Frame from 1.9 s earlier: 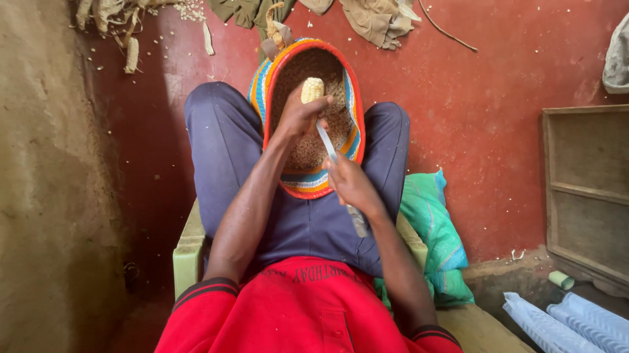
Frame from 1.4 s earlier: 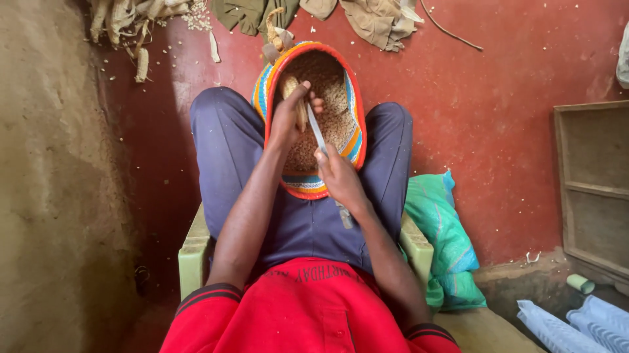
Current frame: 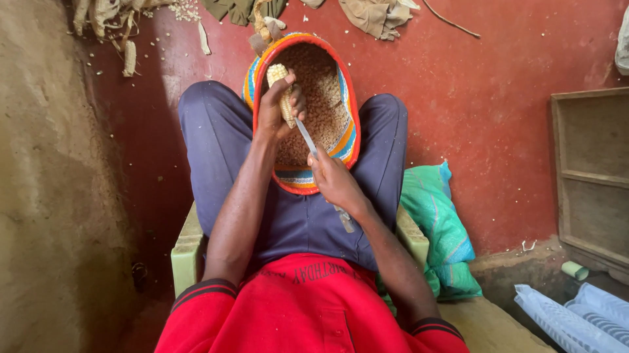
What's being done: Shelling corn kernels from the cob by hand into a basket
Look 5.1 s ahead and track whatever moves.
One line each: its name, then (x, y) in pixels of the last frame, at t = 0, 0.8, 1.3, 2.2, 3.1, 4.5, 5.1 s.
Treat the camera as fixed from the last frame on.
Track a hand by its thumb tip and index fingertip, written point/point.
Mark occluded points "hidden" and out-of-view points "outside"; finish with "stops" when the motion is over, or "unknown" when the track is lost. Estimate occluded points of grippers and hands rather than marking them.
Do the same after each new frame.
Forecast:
pale corn cob: (283, 94) (292, 97) (291, 97) (297, 97) (290, 105) (296, 101) (307, 110)
long metal knife: (323, 174) (314, 168) (322, 160) (326, 178) (319, 168) (328, 165) (340, 178)
left hand: (291, 76)/(294, 79) (303, 80)/(303, 83) (302, 79)/(303, 80) (320, 104)/(318, 101) (295, 79)/(296, 91) (307, 87)/(313, 99) (326, 111)/(322, 113)
right hand: (313, 159)/(311, 161) (304, 131)/(299, 134) (307, 135)/(309, 144) (303, 137)/(305, 148) (305, 123)/(301, 134) (304, 125)/(309, 140) (313, 136)/(312, 150)

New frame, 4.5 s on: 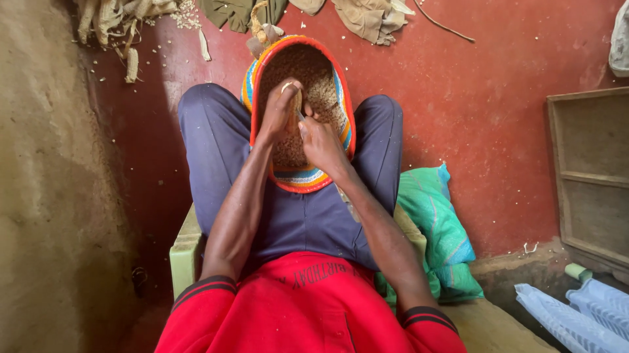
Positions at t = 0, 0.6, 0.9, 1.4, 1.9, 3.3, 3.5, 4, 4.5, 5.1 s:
pale corn cob: (293, 100) (305, 110) (291, 99) (289, 101) (293, 97) (297, 114) (302, 108) (306, 104) stops
long metal knife: (324, 163) (337, 176) (323, 159) (326, 161) (324, 167) (351, 167) (393, 151) (386, 157) (332, 161) (326, 154)
left hand: (303, 86)/(309, 98) (322, 111)/(319, 113) (309, 84)/(300, 90) (302, 81)/(306, 86) (311, 89)/(309, 93) (304, 83)/(301, 94) (309, 91)/(303, 91) (310, 97)/(308, 74) (305, 100)/(306, 69) (303, 98)/(302, 68)
right hand: (301, 124)/(306, 139) (310, 135)/(310, 149) (305, 130)/(308, 125) (303, 121)/(304, 134) (302, 128)/(301, 134) (324, 132)/(327, 134) (369, 135)/(375, 133) (363, 137)/(365, 137) (316, 116)/(313, 117) (304, 115)/(307, 115)

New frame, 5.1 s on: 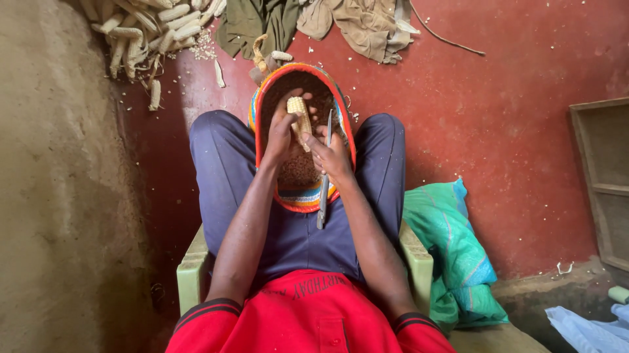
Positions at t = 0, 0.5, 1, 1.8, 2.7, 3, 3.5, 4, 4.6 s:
left hand: (301, 118)/(300, 89) (304, 122)/(301, 87) (303, 119)/(299, 84) (301, 105)/(300, 88) (303, 109)/(303, 85) (298, 113)/(299, 85) (299, 107)/(305, 90) (303, 114)/(303, 88) (289, 98)/(293, 87)

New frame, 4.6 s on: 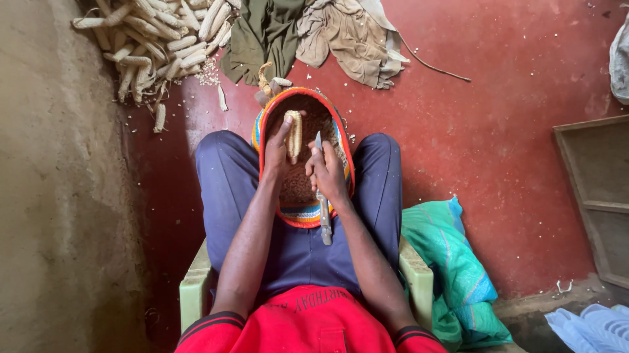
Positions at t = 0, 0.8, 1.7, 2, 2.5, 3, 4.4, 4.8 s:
pale corn cob: (294, 135) (295, 146) (304, 141) (295, 156) (291, 149) (298, 150) (295, 150) (292, 143)
long metal knife: (322, 188) (323, 192) (329, 198) (336, 194) (319, 187) (329, 187) stops
left hand: (294, 119)/(296, 109) (286, 119)/(300, 120) (304, 126)/(314, 135) (314, 130)/(322, 133) (304, 112)/(303, 121) (287, 116)/(307, 134) (309, 128)/(307, 137) (308, 125)/(302, 132)
right hand: (314, 150)/(306, 151) (312, 167)/(310, 143) (308, 162)/(310, 178) (315, 163)/(313, 177) (307, 152)/(305, 163) (313, 157)/(312, 173) (305, 162)/(307, 165) (306, 156)/(311, 153)

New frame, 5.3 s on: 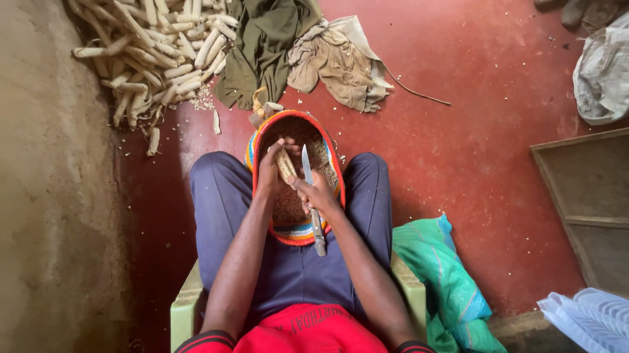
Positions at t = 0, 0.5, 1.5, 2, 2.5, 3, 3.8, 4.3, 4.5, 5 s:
left hand: (283, 141)/(293, 140) (295, 147)/(290, 131) (289, 149)/(292, 132) (288, 147)/(292, 138) (290, 153)/(291, 135) (290, 148)/(295, 138) (288, 153)/(286, 132) (292, 156)/(286, 130) (288, 152)/(288, 130) (285, 151)/(288, 135)
right hand: (289, 176)/(297, 173) (297, 173)/(305, 171) (293, 177)/(299, 174) (290, 179)/(296, 177) (292, 177)/(297, 175) (291, 178)/(296, 177) (294, 173)/(298, 183) (295, 171)/(300, 189) (294, 173)/(299, 188) (291, 177)/(297, 179)

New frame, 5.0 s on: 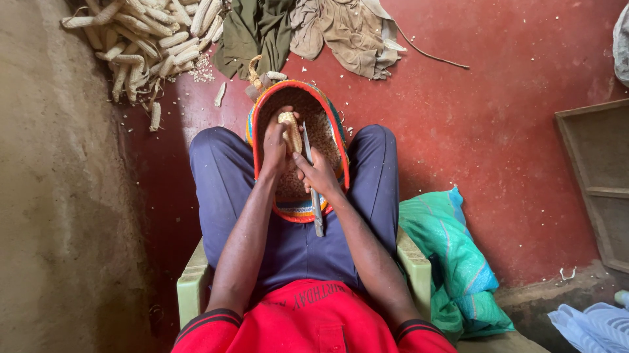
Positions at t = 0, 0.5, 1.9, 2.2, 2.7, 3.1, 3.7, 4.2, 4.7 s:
left hand: (287, 125)/(290, 107) (287, 121)/(289, 109) (284, 118)/(293, 110) (287, 119)/(293, 112) (289, 116)/(292, 125) (280, 113)/(288, 118) (283, 114)/(291, 119) (283, 113)/(295, 115) (294, 117)/(300, 114)
right hand: (294, 154)/(301, 154) (292, 154)/(300, 166) (298, 151)/(294, 164) (299, 152)/(298, 155) (300, 154)/(300, 151) (300, 147)/(298, 161) (304, 147)/(303, 148) (298, 153)/(294, 165) (305, 158)/(305, 152)

